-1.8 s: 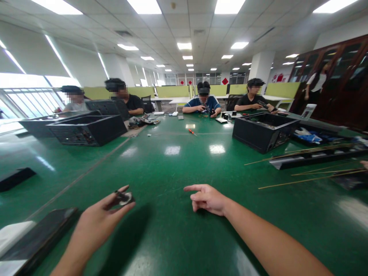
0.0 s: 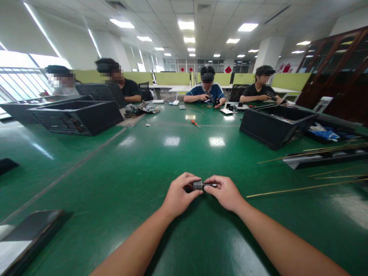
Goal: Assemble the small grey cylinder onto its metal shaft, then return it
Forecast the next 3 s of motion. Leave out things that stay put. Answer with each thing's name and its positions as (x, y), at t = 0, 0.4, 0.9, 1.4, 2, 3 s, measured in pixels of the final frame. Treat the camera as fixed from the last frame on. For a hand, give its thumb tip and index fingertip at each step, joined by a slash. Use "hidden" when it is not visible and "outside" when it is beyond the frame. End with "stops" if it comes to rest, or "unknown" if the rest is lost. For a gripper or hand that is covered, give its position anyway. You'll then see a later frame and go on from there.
left hand: (201, 191)/(202, 182) (201, 191)/(202, 181) (200, 190)/(201, 180) (199, 189)/(201, 179) (199, 188)/(199, 178) (197, 185)/(196, 175)
right hand: (205, 188)/(203, 185) (205, 187)/(204, 185) (206, 185)/(204, 185) (206, 182)/(205, 186) (207, 183)/(206, 181) (209, 179)/(207, 178)

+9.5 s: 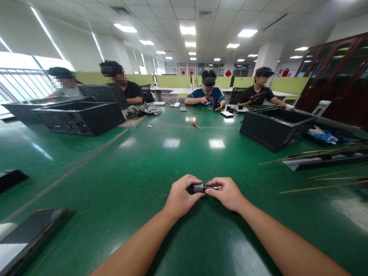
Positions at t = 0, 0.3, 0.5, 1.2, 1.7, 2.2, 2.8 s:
left hand: (203, 193)/(202, 185) (203, 193)/(202, 185) (202, 192)/(202, 184) (201, 191)/(200, 183) (201, 190)/(199, 182) (200, 189)/(198, 181) (198, 188)/(196, 179)
right hand: (206, 191)/(205, 188) (206, 192)/(205, 188) (206, 190)/(205, 188) (207, 188)/(205, 185) (208, 186)/(207, 185) (209, 186)/(208, 183) (210, 184)/(209, 181)

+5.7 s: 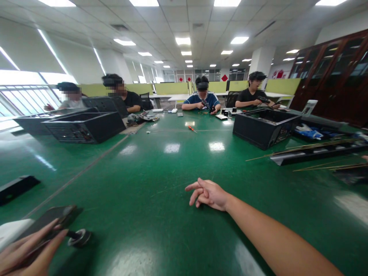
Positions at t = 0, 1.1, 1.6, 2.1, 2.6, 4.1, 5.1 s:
small grey cylinder with metal shaft: (79, 237) hidden (190, 182) (190, 184) (190, 184) (188, 183) (185, 180)
right hand: (198, 178)/(186, 192) (196, 181)/(186, 193) (200, 181)/(198, 171) (196, 189)/(195, 184) (195, 187)/(195, 186) (197, 187)/(197, 183) (200, 178)/(200, 181)

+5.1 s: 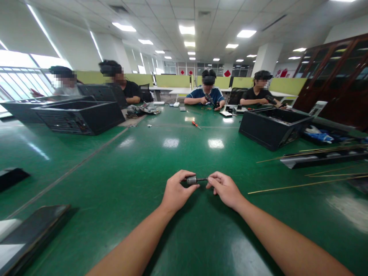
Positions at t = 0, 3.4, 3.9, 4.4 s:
small grey cylinder with metal shaft: (193, 180) (69, 258) (81, 232) (88, 216)
right hand: (209, 179)/(208, 181) (207, 202)/(196, 199) (206, 203)/(195, 200) (206, 206)/(196, 201)

